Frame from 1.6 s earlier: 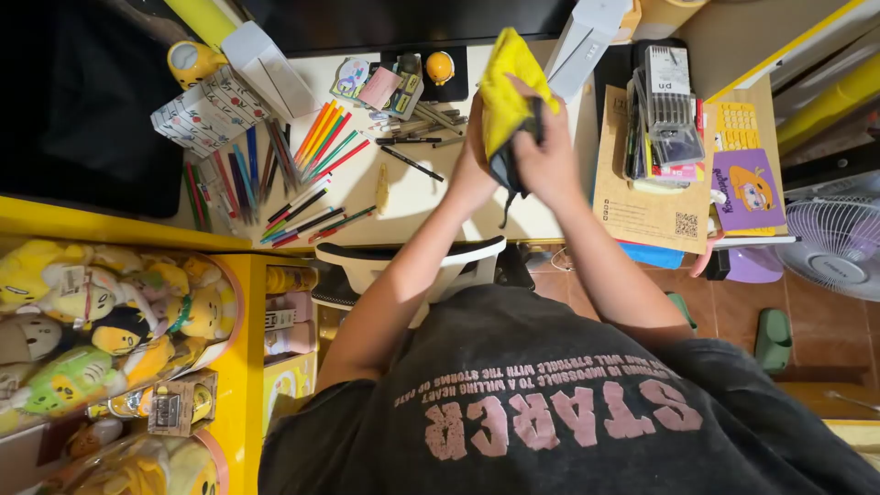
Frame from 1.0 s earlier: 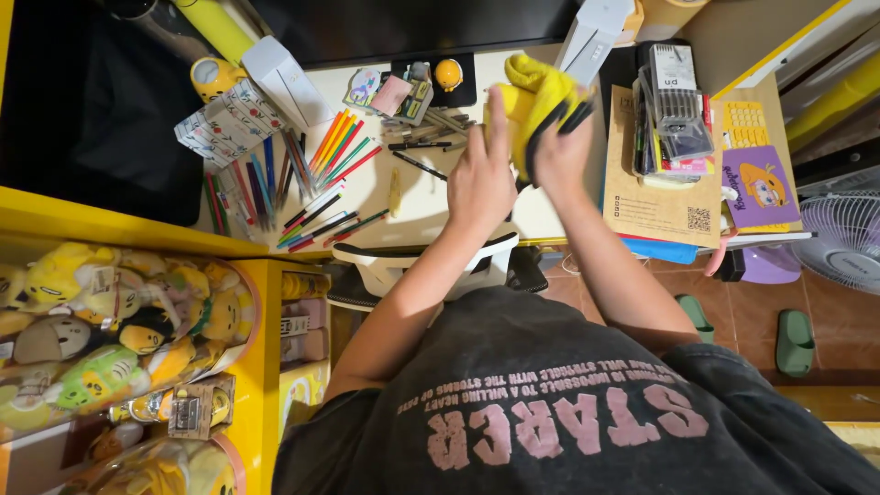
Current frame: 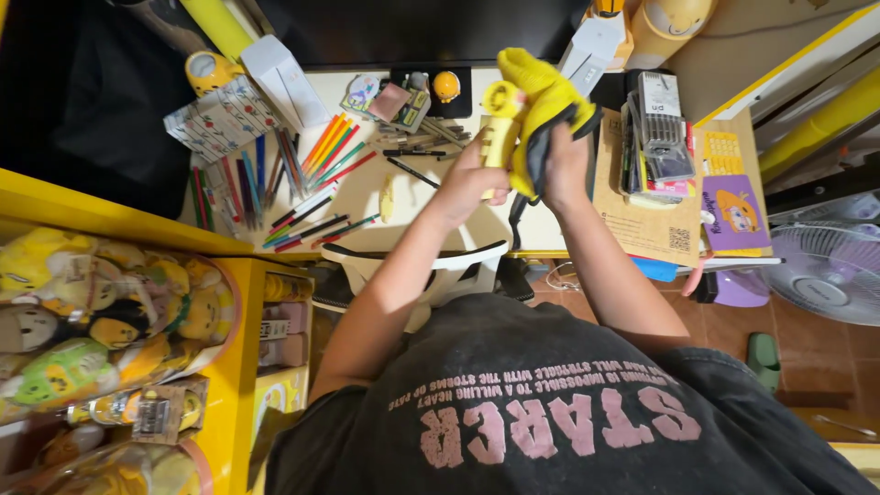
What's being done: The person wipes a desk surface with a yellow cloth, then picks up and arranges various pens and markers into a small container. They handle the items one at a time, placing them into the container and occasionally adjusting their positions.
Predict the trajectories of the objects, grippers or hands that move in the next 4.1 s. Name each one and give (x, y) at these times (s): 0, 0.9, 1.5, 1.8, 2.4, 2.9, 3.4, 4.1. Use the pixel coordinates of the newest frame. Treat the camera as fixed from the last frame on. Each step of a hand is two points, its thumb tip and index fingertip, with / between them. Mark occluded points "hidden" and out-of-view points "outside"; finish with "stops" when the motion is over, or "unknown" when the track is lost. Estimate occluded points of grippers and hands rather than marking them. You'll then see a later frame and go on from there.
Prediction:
yellow cloth with dark trim: (547, 113) (555, 130) (508, 148) (493, 159) (479, 160) (530, 145) (547, 111) (558, 74)
yellow handheld mini fan: (498, 127) (515, 136) (471, 115) (440, 110) (449, 104) (483, 98) (492, 78) (516, 95)
left hand: (504, 181)/(517, 127) (527, 166)/(513, 143) (495, 122)/(450, 81) (422, 89)/(444, 56) (450, 88)/(471, 56) (503, 78)/(467, 67) (509, 99)/(526, 85) (533, 145)/(525, 91)
right hand: (557, 116)/(552, 95) (553, 108)/(532, 97) (502, 165)/(504, 126) (493, 191)/(507, 147) (480, 188)/(487, 161) (519, 132)/(519, 113) (531, 112)/(532, 84) (564, 92)/(569, 40)

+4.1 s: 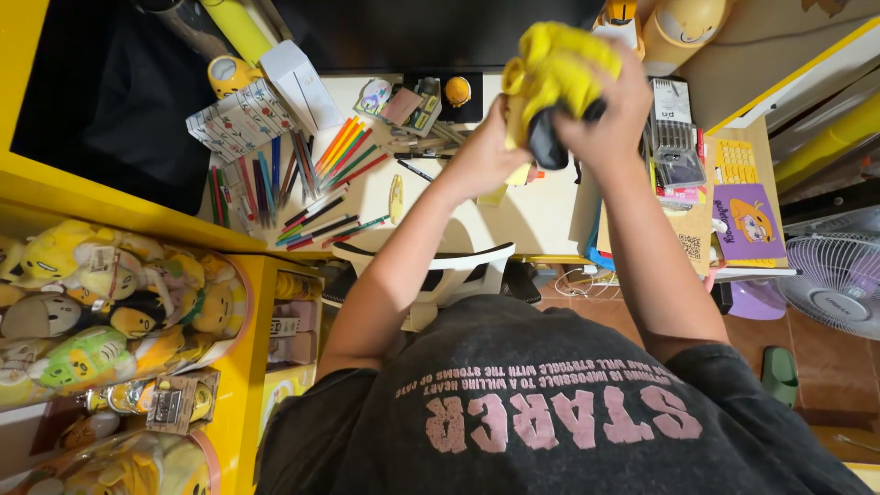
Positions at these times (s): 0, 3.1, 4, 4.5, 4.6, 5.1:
yellow cloth with dark trim: (557, 83) (656, 90) (569, 167) (568, 170) stops
pale yellow correction tape pen: (396, 198) (396, 198) (413, 153) (434, 169) (415, 179) (415, 179)
red marker: (360, 170) (360, 170) (360, 170) (360, 170) (360, 170) (348, 102)
right hand: (563, 101)/(566, 50) (652, 89)/(665, 73) (563, 173)/(579, 152) (549, 189)/(584, 154) (546, 189)/(582, 154) (562, 179)/(584, 164)

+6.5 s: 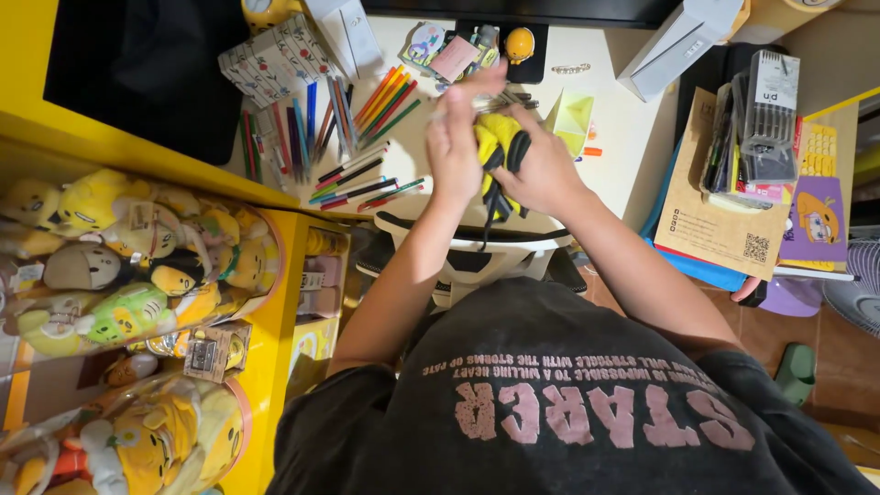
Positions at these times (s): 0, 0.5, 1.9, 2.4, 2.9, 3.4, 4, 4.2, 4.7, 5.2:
yellow cloth with dark trim: (499, 154) (526, 116) (572, 76) (539, 121) (532, 159) (539, 140) (689, 147) (682, 153) (685, 154) (626, 140)
red marker: (484, 80) (559, 63) hidden (581, 63) (555, 76) (522, 93) (439, 135) (440, 146) (426, 154) (426, 154)
left hand: (450, 93)/(489, 80) (494, 120)/(505, 108) (517, 145)/(520, 167) (516, 163)/(529, 153) (526, 119)/(527, 94) (517, 48)/(524, 55) (427, 158)/(425, 154) (411, 166)/(410, 162) (387, 130)/(387, 128) (369, 110)/(367, 104)
right hand: (491, 167)/(489, 129) (545, 107)/(535, 99) (611, 58)/(602, 48) (558, 104)/(553, 95) (517, 154)/(519, 111) (531, 150)/(540, 108) (711, 144)/(719, 130) (703, 153)/(708, 141) (702, 157)/(717, 140) (634, 137)/(646, 118)

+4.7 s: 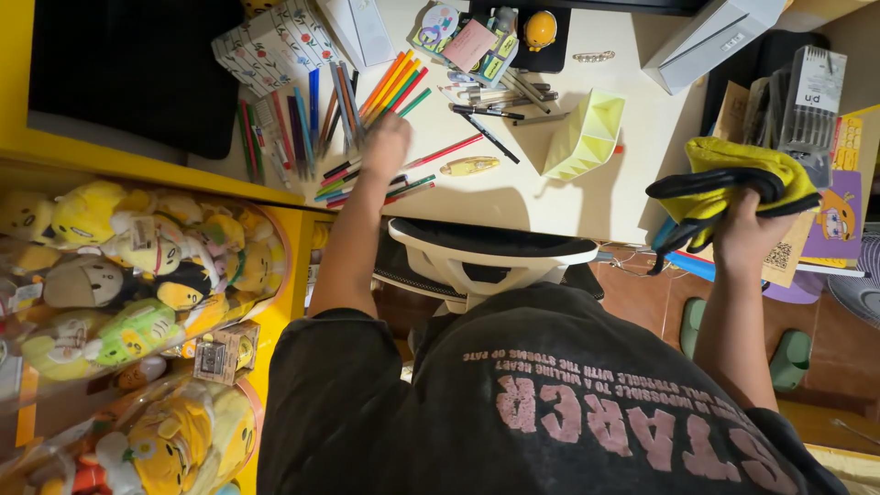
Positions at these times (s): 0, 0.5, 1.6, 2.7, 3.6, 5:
yellow cloth with dark trim: (729, 183) (678, 181) (568, 156) (617, 123) (593, 162) (566, 174)
red marker: (408, 91) (409, 88) hidden hidden (630, 77) (445, 137)
left hand: (404, 135)/(404, 133) (383, 110)/(380, 103) (543, 163)/(556, 128) (552, 204)/(551, 204) (551, 166)/(545, 146) (416, 145)/(409, 135)
right hand: (748, 189)/(766, 173) (688, 180)/(703, 159) (564, 153)/(572, 127) (665, 113)/(652, 94) (595, 163)/(602, 138) (575, 187)/(582, 151)

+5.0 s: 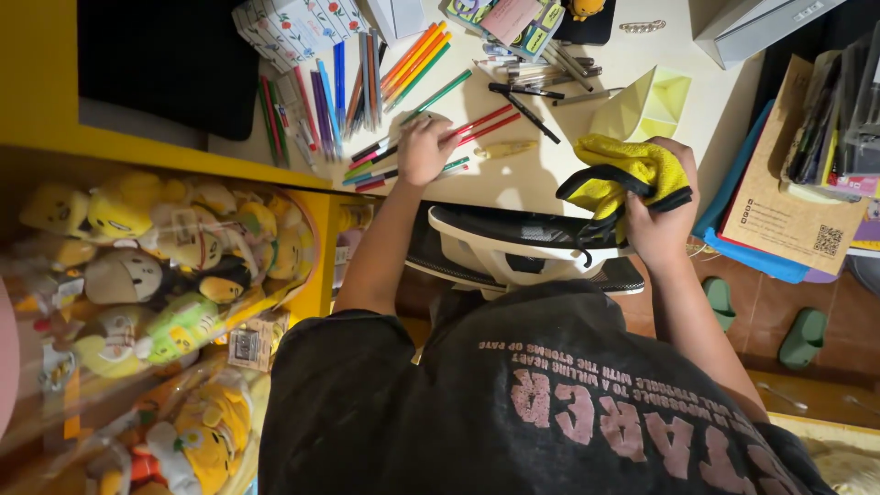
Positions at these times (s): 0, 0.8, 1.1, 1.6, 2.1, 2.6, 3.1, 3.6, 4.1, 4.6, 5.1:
yellow cloth with dark trim: (626, 176) (612, 165) (617, 162) (636, 205) (692, 150) (705, 163) (770, 136) (693, 170) (710, 181) (624, 207) (578, 186)
yellow marker: (421, 60) (421, 60) (417, 63) (536, 69) (735, 80) (747, 89) (624, 184) (737, 74) (737, 66) (602, 130) (505, 175)
left hand: (453, 135)/(446, 125) (389, 85)/(388, 79) (391, 82)/(382, 71) (643, 179)/(650, 157) (639, 194)/(624, 184) (623, 172)/(625, 214) (648, 215)/(647, 231) (659, 228)/(661, 220) (653, 229)/(659, 210) (657, 197)/(641, 163) (469, 180)/(478, 172)
right hand: (634, 189)/(647, 153) (614, 170)/(631, 137) (621, 168)/(639, 141) (606, 185)/(632, 155) (724, 145)/(726, 124) (753, 146)/(740, 129) (829, 125)/(822, 97) (751, 153)/(738, 129) (731, 169)/(712, 159) (630, 226)/(638, 173) (606, 190)/(592, 163)

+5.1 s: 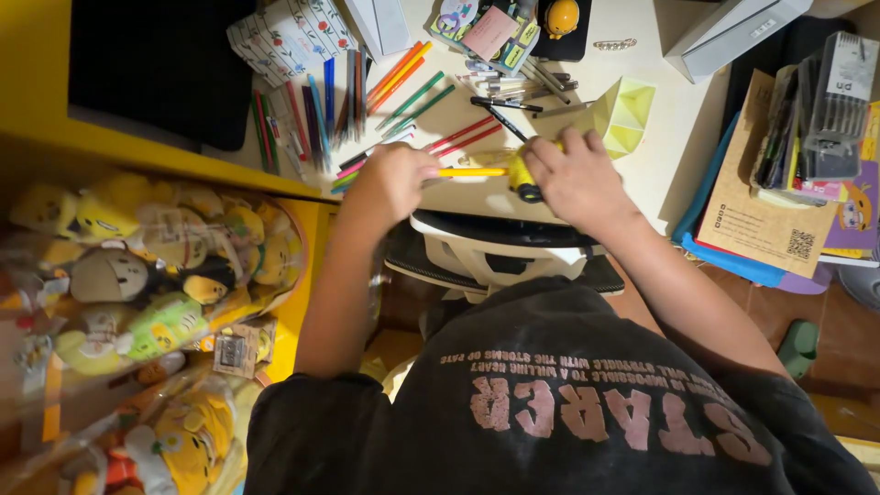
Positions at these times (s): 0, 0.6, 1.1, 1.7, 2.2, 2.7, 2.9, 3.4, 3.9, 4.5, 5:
yellow cloth with dark trim: (527, 173) (556, 168) (556, 166) (559, 165) (562, 167) (563, 170) (567, 164) (581, 142) (634, 121) (648, 108) (625, 123)
yellow marker: (470, 172) (440, 114) (426, 106) stops
light orange marker: (399, 71) (399, 71) (399, 71) (399, 71) (399, 71) (397, 75) (387, 72) (496, 64) (671, 52) (674, 28) (651, 30)
green marker: (422, 109) (422, 109) (428, 92) (418, 87) (413, 97) stops
left hand: (424, 169)/(433, 161) (411, 134)/(410, 123) (424, 116)/(413, 110) (401, 98)/(396, 93) (357, 83)/(355, 82) (362, 92)/(352, 85) (353, 79)/(352, 75) (581, 162)/(594, 143) (579, 173)/(559, 133) (582, 174)/(579, 195) (567, 189)/(570, 186)
right hand: (552, 176)/(538, 152) (570, 190)/(564, 147) (568, 187)/(567, 143) (568, 192)/(570, 145) (573, 195)/(576, 147) (571, 200)/(578, 147) (569, 195)/(580, 141) (573, 158)/(587, 119) (656, 115)/(657, 93) (681, 98)/(676, 79) (671, 102)/(664, 78)

